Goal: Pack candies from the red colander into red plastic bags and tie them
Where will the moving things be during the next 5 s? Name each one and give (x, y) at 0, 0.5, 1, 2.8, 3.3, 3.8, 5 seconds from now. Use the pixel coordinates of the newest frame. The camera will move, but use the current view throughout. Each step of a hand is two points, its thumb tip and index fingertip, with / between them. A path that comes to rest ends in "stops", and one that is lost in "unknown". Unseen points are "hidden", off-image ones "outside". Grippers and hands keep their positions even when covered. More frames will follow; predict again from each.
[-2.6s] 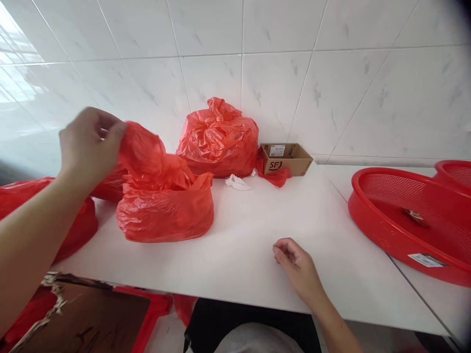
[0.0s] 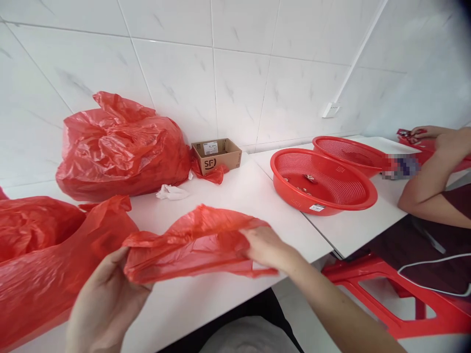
red plastic bag: (197, 245) (229, 234) (241, 236) hidden hidden (225, 279) (233, 273)
large red patterned candy packet: hidden hidden hidden hidden (259, 200) (235, 254) (233, 246)
right hand: (240, 255)/(231, 237) (249, 249)/(237, 245) (262, 239)/(250, 241) (271, 208)/(264, 196) (262, 189)/(256, 183) (258, 243)/(235, 246) (262, 195)/(256, 185)

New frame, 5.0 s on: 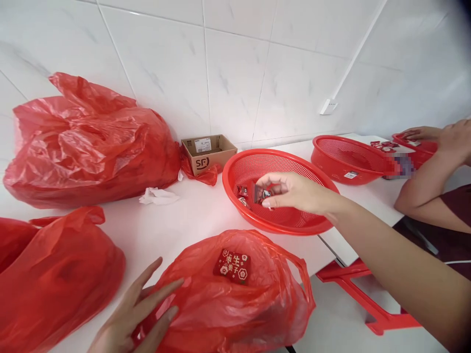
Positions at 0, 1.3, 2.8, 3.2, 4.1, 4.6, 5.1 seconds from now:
red plastic bag: (228, 294) (227, 282) (211, 294) (212, 286) (221, 282) (219, 286) (216, 283)
small dark wrapped candy: (262, 195) (208, 258) stops
red candy packet with white lettering: (244, 201) (244, 196) (191, 263) stops
small dark red wrapped candy: (242, 190) (242, 190) (242, 190) (242, 190) (244, 176) (228, 241) (219, 276)
left hand: (171, 310)/(179, 279) (173, 307)/(178, 273) (167, 305)/(170, 261) (173, 291)/(170, 255) (173, 292)/(173, 259) (174, 289)/(165, 253) (175, 287)/(161, 250)
right hand: (262, 204)/(256, 191) (243, 210)/(242, 211) (228, 297)/(213, 247) (219, 280)/(208, 252) (244, 181)/(236, 180) (233, 237)/(223, 232) (270, 186)/(272, 172)

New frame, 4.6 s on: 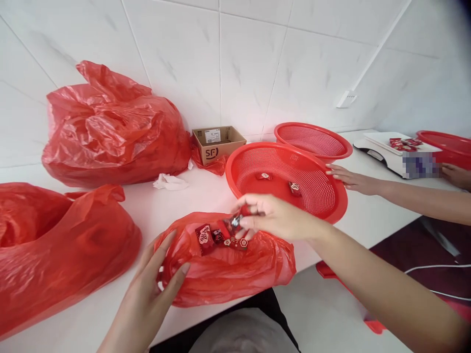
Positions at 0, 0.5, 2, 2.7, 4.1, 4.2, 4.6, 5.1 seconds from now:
red plastic bag: (224, 263) (222, 260) (213, 253) (214, 263) (187, 212) (183, 212) (198, 217) (204, 216)
small dark red wrapped candy: (234, 225) (224, 254) hidden hidden hidden hidden hidden hidden
left hand: (185, 260)/(177, 230) (186, 260)/(174, 228) (179, 256)/(165, 223) (156, 276)/(144, 242) (198, 129)/(199, 161) (198, 134)/(199, 164) (186, 190)/(199, 185) (178, 215)/(190, 208)
right hand: (239, 219)/(230, 214) (278, 177)/(281, 164) (203, 304)/(196, 289) (279, 254)/(281, 232) (207, 146)/(204, 146) (208, 152)/(206, 154) (203, 166)/(191, 163) (232, 163)/(234, 176)

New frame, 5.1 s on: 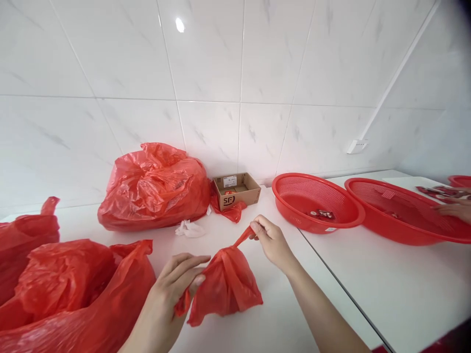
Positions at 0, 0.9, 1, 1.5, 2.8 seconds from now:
red plastic bag: (225, 284) (230, 302) (230, 301) (237, 297) (223, 286)
left hand: (202, 281)/(213, 274) (219, 292)/(226, 301) (219, 291)/(225, 301) (238, 274)/(238, 279) (230, 282)/(230, 283)
right hand: (251, 223)/(253, 235) (245, 258)/(245, 266) (246, 258)/(248, 267) (220, 249)/(235, 259) (245, 277)/(236, 260)

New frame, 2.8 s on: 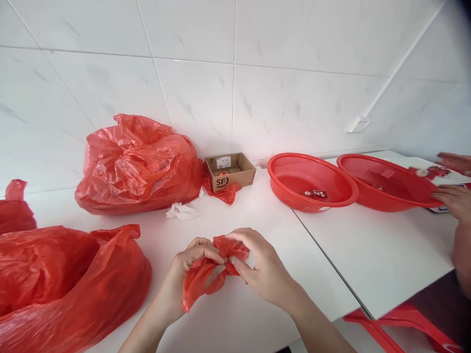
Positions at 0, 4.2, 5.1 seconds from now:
red plastic bag: hidden (100, 264) (235, 267)
left hand: (221, 264)/(221, 265) (117, 269)/(107, 285) (230, 269)/(235, 259)
right hand: (237, 258)/(227, 243) (155, 290)/(150, 279) (245, 252)/(242, 252)

